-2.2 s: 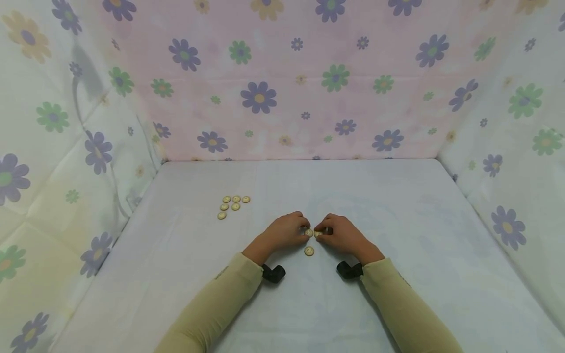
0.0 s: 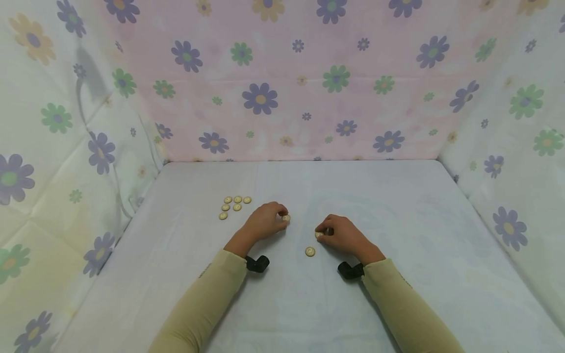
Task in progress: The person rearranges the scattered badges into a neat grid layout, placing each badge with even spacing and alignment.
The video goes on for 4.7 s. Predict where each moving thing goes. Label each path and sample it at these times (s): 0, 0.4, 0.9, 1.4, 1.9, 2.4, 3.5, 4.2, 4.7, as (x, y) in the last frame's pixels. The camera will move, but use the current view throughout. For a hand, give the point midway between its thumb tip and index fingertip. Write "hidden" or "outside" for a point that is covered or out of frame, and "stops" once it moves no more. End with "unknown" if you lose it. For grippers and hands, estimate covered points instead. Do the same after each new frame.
round gold badge: (286, 218) (279, 216) (272, 214) (266, 213) (260, 210) (254, 208) (248, 207) stops
left hand: (281, 219) (274, 217) (267, 215) (262, 213) (255, 211) (249, 208) (243, 207) stops

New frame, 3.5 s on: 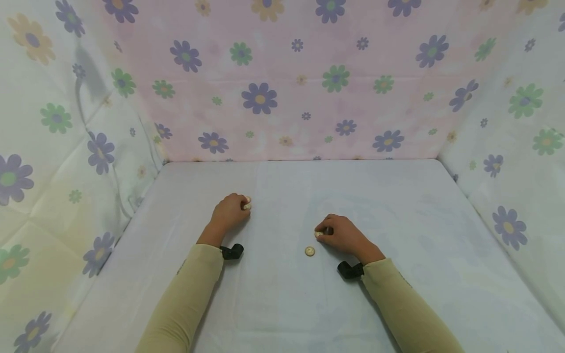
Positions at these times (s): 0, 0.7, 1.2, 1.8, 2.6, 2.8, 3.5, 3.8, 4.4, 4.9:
left hand: (242, 207) (240, 209) (243, 206) (253, 208) (268, 218) (270, 219) (279, 229) (282, 232) (293, 240) (301, 247)

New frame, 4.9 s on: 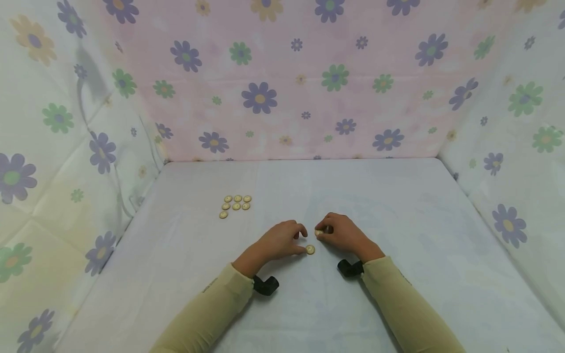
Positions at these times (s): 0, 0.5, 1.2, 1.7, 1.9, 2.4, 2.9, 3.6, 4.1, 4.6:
round gold badge: (310, 250) (310, 250) (310, 249) (307, 247) (306, 246) (295, 238) (286, 235) (267, 226) (256, 221) (248, 217)
left hand: (301, 245) (305, 247) (305, 250) (302, 249) (301, 247) (291, 240) (281, 236) (264, 227) (253, 221) (243, 218)

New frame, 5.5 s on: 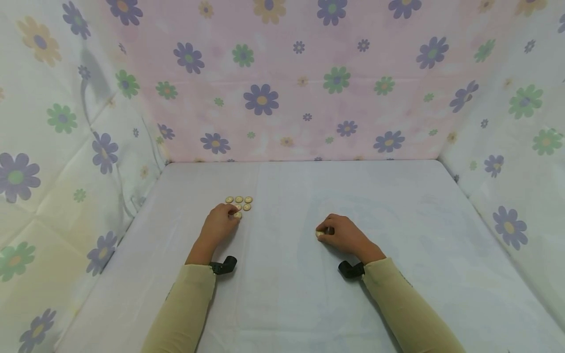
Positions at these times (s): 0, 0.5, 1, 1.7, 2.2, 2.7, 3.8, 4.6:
round gold badge: (320, 234) (320, 234) (311, 233) (280, 221) (262, 218) (252, 215) (245, 214) (244, 216)
right hand: (311, 235) (311, 235) (304, 233) (272, 223) (254, 219) (244, 216) (237, 215) (242, 212)

